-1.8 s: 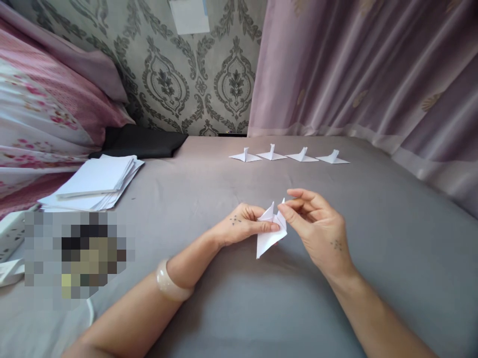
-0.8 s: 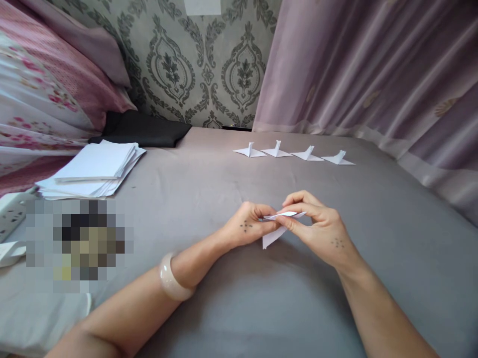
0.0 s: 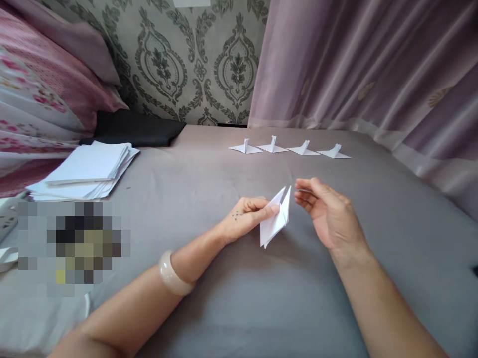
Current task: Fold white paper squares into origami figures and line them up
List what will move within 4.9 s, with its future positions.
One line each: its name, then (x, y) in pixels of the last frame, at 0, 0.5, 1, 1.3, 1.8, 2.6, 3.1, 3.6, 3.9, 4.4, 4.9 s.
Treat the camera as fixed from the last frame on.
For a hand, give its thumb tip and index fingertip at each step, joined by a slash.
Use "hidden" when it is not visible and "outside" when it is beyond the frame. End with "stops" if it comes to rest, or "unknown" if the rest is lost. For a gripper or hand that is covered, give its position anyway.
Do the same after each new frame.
white folded origami paper: (275, 219) (267, 204) (266, 213) (261, 213) stops
left hand: (280, 210)/(276, 223) (270, 195)/(270, 196) (271, 199)/(266, 205) (260, 201)/(259, 199) (249, 213)/(256, 210) (253, 206)/(251, 210) (251, 209)/(253, 213) (249, 213)/(252, 209) (250, 212)/(253, 210) (253, 206)/(252, 210) (253, 207)/(251, 210)
right hand: (306, 183)/(295, 187) (277, 198)/(273, 201) (271, 205)/(270, 208) (267, 206)/(270, 204) (271, 211)/(266, 211) (275, 209)/(269, 215) (281, 218)/(270, 214) (276, 218)/(267, 215) (273, 219)/(266, 217) (270, 214)/(268, 220) (269, 210)/(270, 218)

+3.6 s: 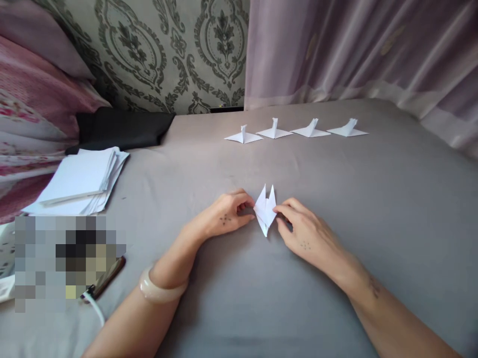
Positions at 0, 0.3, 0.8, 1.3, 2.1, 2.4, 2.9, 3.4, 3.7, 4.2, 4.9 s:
left hand: (252, 216)/(255, 210) (253, 214)/(256, 211) (256, 207)/(255, 210) (255, 207)/(254, 210) (260, 210)/(269, 210) (261, 211)/(269, 211) (255, 213)/(267, 212) (248, 215)/(259, 214) (263, 205)/(255, 210) (265, 212)/(260, 208) (271, 203)/(270, 202)
right hand: (282, 219)/(272, 214) (279, 220)/(271, 217) (275, 214)/(274, 220) (274, 209)/(275, 217) (277, 205)/(279, 208) (285, 214)/(277, 208) (272, 227)/(270, 208) (282, 229)/(273, 212) (278, 216)/(275, 221) (271, 211)/(275, 202) (275, 208)/(271, 205)

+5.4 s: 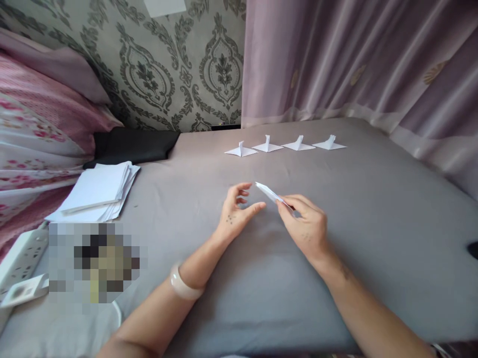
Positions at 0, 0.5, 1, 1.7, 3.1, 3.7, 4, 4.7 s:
white folded origami paper: (270, 194) (268, 206) (264, 216) (262, 215) (261, 209) stops
left hand: (263, 203)/(256, 190) (254, 204)/(261, 204) (251, 213)/(260, 214) (255, 219)/(255, 220) (255, 214)/(252, 220) (252, 217)/(257, 218) (253, 226)/(256, 223) (247, 215)/(254, 215)
right hand: (279, 204)/(274, 203) (275, 210)/(267, 200) (274, 216)/(264, 215) (273, 222)/(268, 214) (270, 211)/(270, 216) (274, 219)/(262, 217) (275, 226)/(261, 218) (279, 216)/(271, 214)

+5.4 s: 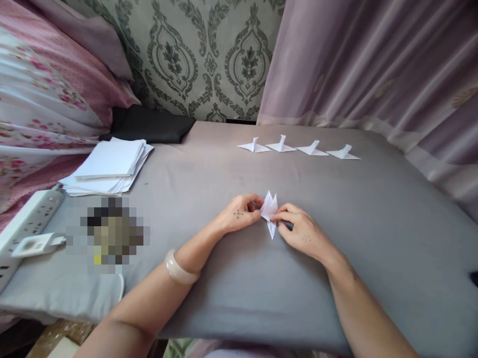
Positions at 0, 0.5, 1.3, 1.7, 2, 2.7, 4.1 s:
white folded origami paper: (270, 212) (268, 194) (271, 190) (274, 194) (275, 191) (270, 196) (272, 197)
left hand: (261, 213)/(265, 209) (261, 196)/(260, 197) (275, 198)/(268, 202) (276, 202)/(270, 205) (277, 202)/(272, 205) (266, 199)/(263, 195) (269, 199)/(261, 202)
right hand: (282, 222)/(270, 222) (269, 214)/(270, 209) (280, 201)/(277, 205) (280, 201)/(277, 205) (279, 201)/(275, 203) (272, 212)/(265, 210) (272, 217)/(272, 216)

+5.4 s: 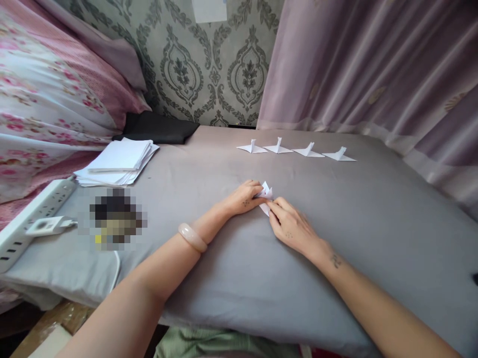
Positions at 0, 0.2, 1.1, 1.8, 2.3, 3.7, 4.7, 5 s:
white folded origami paper: (266, 197) (266, 198) (276, 204) (285, 204) (287, 215) (281, 195) (269, 208) (269, 208)
left hand: (267, 200)/(259, 202) (266, 199)/(258, 201) (278, 190)/(277, 202) (283, 196)/(280, 199) (292, 205)/(291, 207) (266, 170)/(265, 196) (272, 207)/(270, 209) (273, 209)/(272, 208)
right hand: (273, 213)/(264, 206) (272, 217)/(266, 210) (283, 200)/(280, 205) (292, 194)/(290, 198) (293, 195)/(288, 201) (292, 198)/(283, 191) (283, 216)/(272, 218) (286, 211)/(277, 209)

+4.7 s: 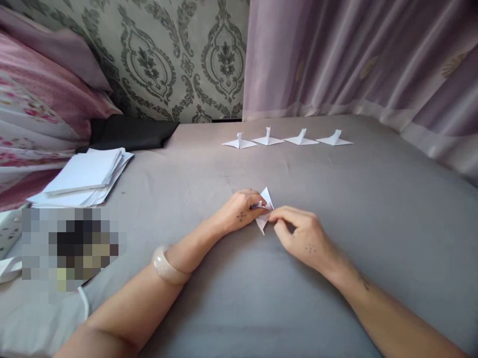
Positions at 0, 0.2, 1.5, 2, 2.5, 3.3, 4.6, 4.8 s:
left hand: (268, 210)/(265, 211) (268, 211)/(267, 210) (269, 207)/(262, 211) (268, 204)/(267, 203) (268, 204)/(268, 204) (271, 203)/(271, 205) stops
right hand: (281, 220)/(269, 223) (284, 212)/(273, 211) unknown

